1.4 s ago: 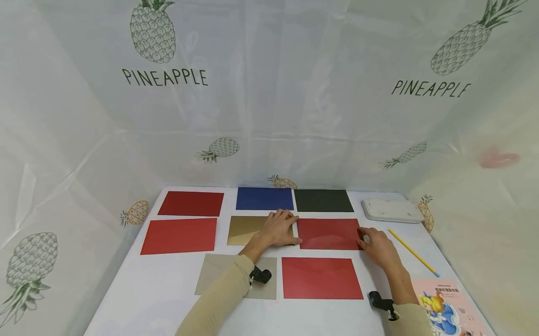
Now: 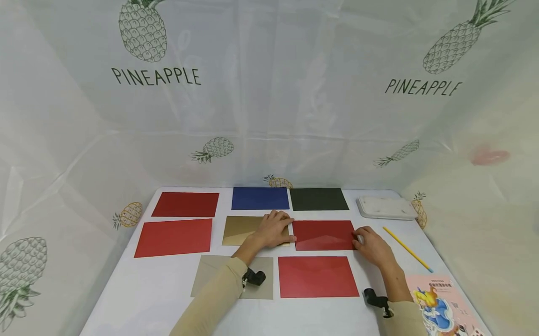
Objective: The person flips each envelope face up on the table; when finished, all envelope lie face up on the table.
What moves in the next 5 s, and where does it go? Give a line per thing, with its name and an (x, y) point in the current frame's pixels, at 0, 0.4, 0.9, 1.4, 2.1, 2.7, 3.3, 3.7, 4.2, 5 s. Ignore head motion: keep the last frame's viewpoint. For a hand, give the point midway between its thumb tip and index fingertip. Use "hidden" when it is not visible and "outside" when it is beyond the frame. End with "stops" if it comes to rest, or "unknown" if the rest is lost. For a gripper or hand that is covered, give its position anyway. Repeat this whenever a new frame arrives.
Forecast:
left hand: (297, 231) (296, 216) (302, 215) (301, 214) (297, 203) (303, 208) (300, 209) stops
right hand: (358, 241) (354, 227) (345, 206) (344, 210) (344, 211) (344, 213) (347, 210) (353, 205) (355, 204) (359, 199)

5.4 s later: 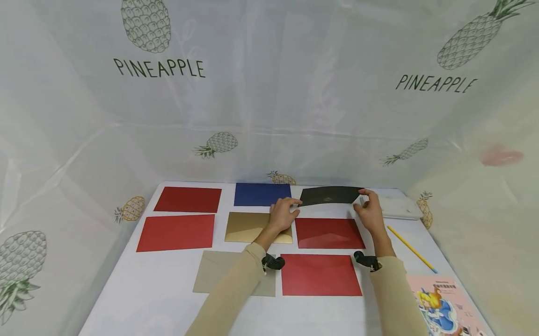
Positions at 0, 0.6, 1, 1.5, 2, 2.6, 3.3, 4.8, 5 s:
dark green envelope: (331, 195) (330, 197) (327, 199) (323, 202) stops
left hand: (303, 207) (304, 208) (303, 210) (300, 209) (300, 210) (292, 205) (241, 199) (236, 202) (236, 200)
right hand: (362, 199) (358, 199) (355, 202) (354, 210) (353, 211) (326, 199) (286, 203) stops

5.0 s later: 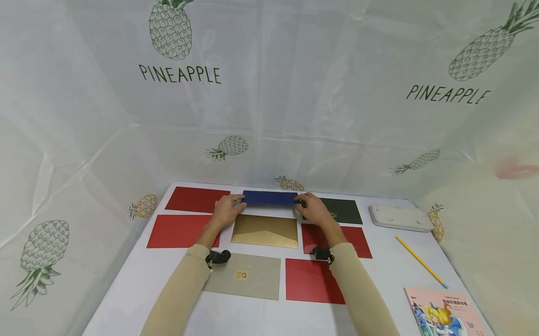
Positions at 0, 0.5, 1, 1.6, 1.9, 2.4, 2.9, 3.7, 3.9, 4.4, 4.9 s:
left hand: (245, 201) (239, 194) (241, 197) (243, 200) (242, 203) (243, 204) (243, 204) (241, 204) (233, 202) (177, 216) (161, 240)
right hand: (297, 205) (302, 199) (297, 197) (295, 202) (296, 208) (296, 207) (296, 207) (292, 206) (278, 206) (225, 229) (213, 240)

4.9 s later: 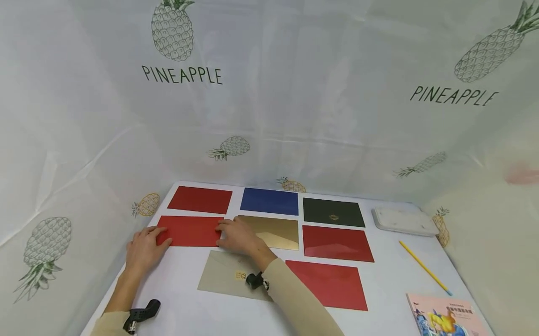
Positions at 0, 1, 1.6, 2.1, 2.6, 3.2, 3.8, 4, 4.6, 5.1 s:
bright red envelope: (188, 231) (187, 226) (185, 222) (190, 219) (192, 217) (192, 225) stops
left hand: (164, 238) (163, 231) (155, 221) (150, 219) (155, 221) (161, 230) stops
right hand: (215, 239) (214, 240) (216, 238) (223, 226) (224, 223) (221, 233) (221, 237) stops

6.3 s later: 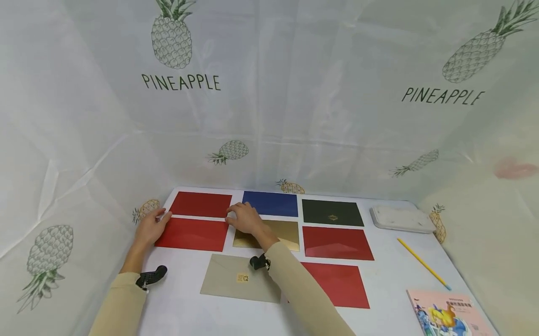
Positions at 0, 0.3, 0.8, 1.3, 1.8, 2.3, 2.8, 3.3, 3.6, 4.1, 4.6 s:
left hand: (164, 213) (166, 211) (167, 210) (160, 205) (168, 202) (170, 200) (171, 202) (170, 202) (169, 206) (173, 204) (176, 209)
right hand: (224, 218) (222, 218) (222, 220) (225, 218) (225, 220) (225, 219) (231, 210) stops

